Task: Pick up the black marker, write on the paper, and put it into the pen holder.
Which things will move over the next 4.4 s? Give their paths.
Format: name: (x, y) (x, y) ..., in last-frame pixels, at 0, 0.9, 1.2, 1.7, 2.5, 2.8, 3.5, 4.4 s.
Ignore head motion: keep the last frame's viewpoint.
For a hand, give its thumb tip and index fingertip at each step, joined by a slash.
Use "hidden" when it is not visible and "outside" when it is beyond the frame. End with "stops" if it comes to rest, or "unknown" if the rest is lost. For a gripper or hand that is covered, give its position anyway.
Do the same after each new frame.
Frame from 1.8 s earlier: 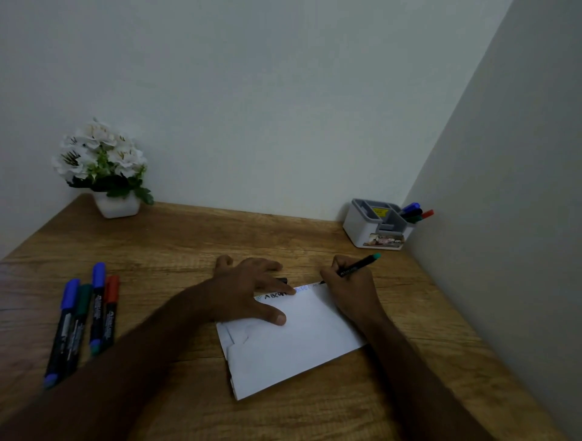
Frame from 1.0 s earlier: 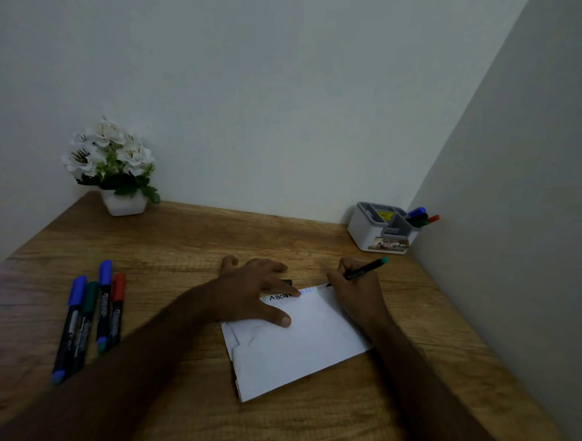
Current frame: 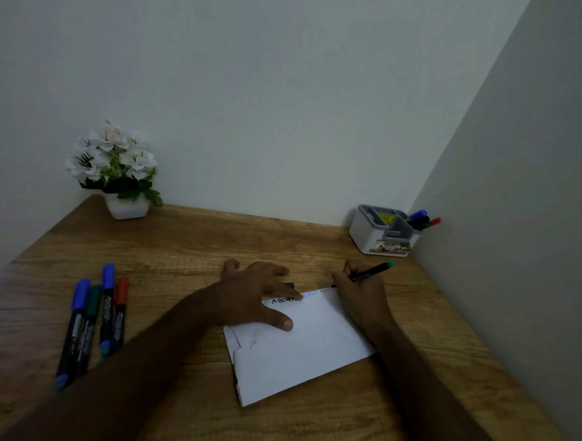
black marker: (364, 275) (371, 274) (368, 277) (361, 275) (343, 275) (336, 276) (368, 250) (394, 217)
black marker cap: (288, 286) (288, 286) (287, 286) (296, 272) (302, 274) (303, 276) (332, 255) (405, 209)
left hand: (293, 323)/(301, 293) (292, 321)/(300, 291) (291, 282)/(286, 264) (286, 264)/(289, 267) (295, 268)/(300, 270) (295, 271)/(296, 279) (298, 259)/(299, 269) (350, 239)/(339, 246)
right hand: (336, 274)/(346, 288) (342, 275)/(350, 283) (341, 271)/(344, 278) (341, 269)/(341, 277) (327, 275)/(330, 275) (318, 278)/(322, 281) (342, 254)/(335, 246) (401, 214)/(400, 214)

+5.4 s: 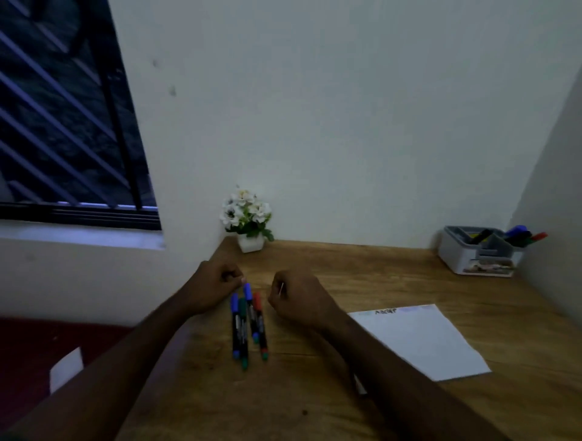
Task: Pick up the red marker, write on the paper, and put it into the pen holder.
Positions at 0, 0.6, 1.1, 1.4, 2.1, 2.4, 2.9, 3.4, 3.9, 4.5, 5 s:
red marker: (261, 326) (264, 326) (321, 277) (368, 289) (383, 282) (383, 295) (382, 304) stops
red marker cap: (257, 301) (259, 298) (316, 274) (355, 283) (342, 301) (337, 297) stops
left hand: (243, 280)/(244, 284) (242, 291)/(245, 291) (309, 268)/(314, 271) (357, 287)/(363, 280) (339, 295)/(336, 289) (347, 311)/(343, 286) stops
right hand: (271, 294)/(275, 297) (258, 305)/(268, 296) (321, 277)/(319, 279) (359, 288)/(358, 289) (377, 286)/(373, 278) (364, 277)/(355, 289) (354, 309)/(361, 317) (351, 309)/(358, 318) (352, 309)/(361, 317) stops

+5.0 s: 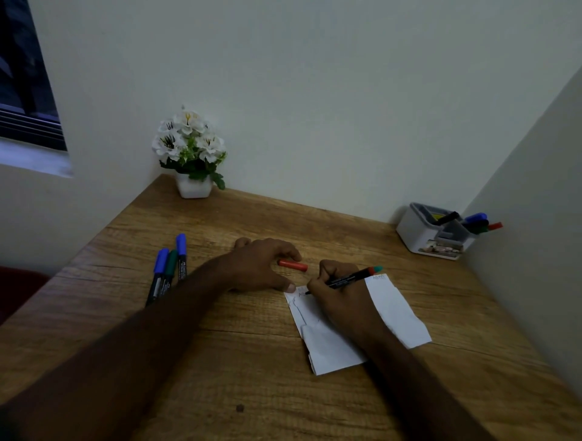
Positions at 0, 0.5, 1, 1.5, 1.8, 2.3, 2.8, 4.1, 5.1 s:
red marker: (345, 281) (346, 280) (364, 271) (357, 283) (353, 284) (352, 284) (354, 285) (354, 284) (365, 279)
left hand: (298, 284)/(302, 254) (298, 284)/(302, 254) (298, 285)/(302, 253) (298, 285)/(303, 254) (298, 284)/(303, 253) (298, 285)/(303, 253) (298, 285)/(304, 254) (299, 284)/(304, 254) (300, 257)/(302, 254)
right hand: (311, 280)/(323, 292) (312, 280)/(322, 291) (329, 265)/(330, 276) (327, 283)/(332, 293) (323, 283)/(328, 294) (320, 282)/(328, 294) (322, 283)/(333, 295) (324, 282)/(331, 293) (339, 267)/(335, 273)

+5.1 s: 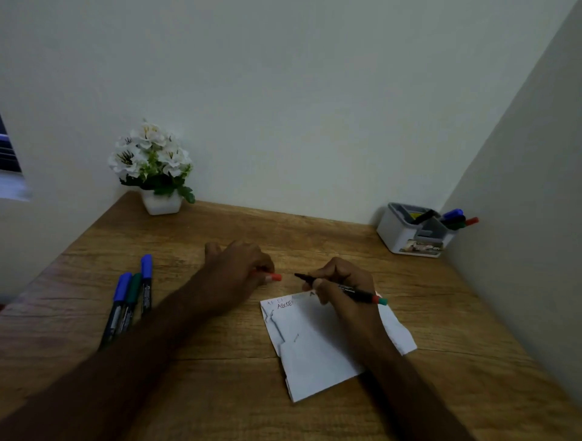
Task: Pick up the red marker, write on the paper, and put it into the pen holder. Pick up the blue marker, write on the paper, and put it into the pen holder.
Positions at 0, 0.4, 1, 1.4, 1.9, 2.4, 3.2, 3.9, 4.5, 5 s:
red marker: (341, 289) (347, 288) (340, 285) (353, 255) (429, 204) (425, 210) (418, 218) stops
red marker cap: (271, 277) (288, 270) (300, 285) (322, 263) (445, 215) (435, 215) (422, 215) stops
blue marker: (146, 290) (146, 290) (146, 290) (146, 290) (146, 290) (146, 290) (150, 293) (154, 295) (290, 262) (309, 275)
blue marker cap: (146, 266) (146, 266) (146, 266) (146, 266) (146, 266) (146, 266) (150, 266) (154, 265) (270, 254) (282, 266)
left hand: (274, 269)/(278, 266) (288, 265)/(296, 261) (299, 280)/(301, 287) (310, 265)/(316, 280) (372, 228)/(365, 241) (377, 227)/(372, 232) (272, 238)/(269, 243) (135, 253)/(146, 250) (286, 255)/(283, 260) (295, 263)/(297, 270)
right hand: (314, 278)/(309, 286) (323, 278)/(320, 280) (311, 280)/(317, 289) (329, 263)/(320, 254) (439, 213)/(441, 209) (424, 213)/(427, 206) (294, 247)/(297, 247) (145, 290)/(156, 276) (283, 265)/(288, 264) (297, 266)/(294, 263)

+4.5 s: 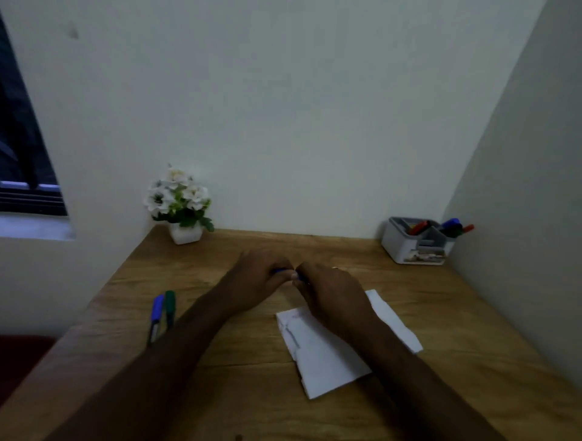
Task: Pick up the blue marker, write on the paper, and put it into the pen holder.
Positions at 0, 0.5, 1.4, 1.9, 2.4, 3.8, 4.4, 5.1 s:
blue marker: (300, 276) (318, 288) (350, 290) (352, 299) (345, 301) stops
blue marker cap: (282, 271) (295, 281) (293, 298) (293, 303) stops
left hand: (296, 271)/(294, 275) (304, 277)/(307, 284) (304, 300)/(297, 293) (304, 311)/(300, 289) (303, 309)/(300, 286) stops
right hand: (294, 280)/(298, 279) (306, 280)/(304, 277) (334, 271)/(323, 275) (321, 305)/(326, 314) stops

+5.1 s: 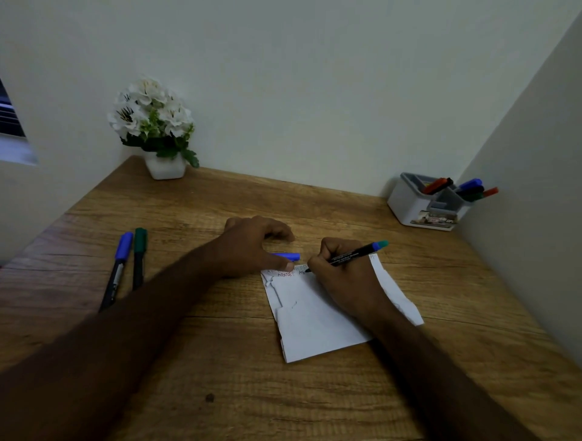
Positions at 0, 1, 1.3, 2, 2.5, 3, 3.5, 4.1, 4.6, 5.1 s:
blue marker: (347, 257) (355, 253) (354, 256) (354, 257) (356, 256) (354, 256) (379, 246) (369, 249) (354, 248) (351, 251)
blue marker cap: (286, 257) (287, 257) (287, 256) (287, 256) (287, 256) (287, 256) (288, 253) (294, 235) (305, 240) (310, 249)
left hand: (296, 263)/(296, 235) (297, 261)/(295, 235) (297, 262)/(295, 235) (295, 260)/(295, 233) (295, 261)/(295, 234) (295, 261)/(295, 235) (296, 259)/(294, 245) (297, 239)/(305, 235) (309, 243)/(316, 237) (312, 252)/(315, 246)
right hand: (313, 258)/(325, 271) (320, 255)/(328, 266) (321, 259)/(333, 271) (320, 260)/(333, 273) (321, 257)/(333, 269) (321, 257)/(335, 268) (341, 244)/(344, 251) (345, 241)/(346, 249) (330, 243)/(336, 246) (325, 245)/(331, 255)

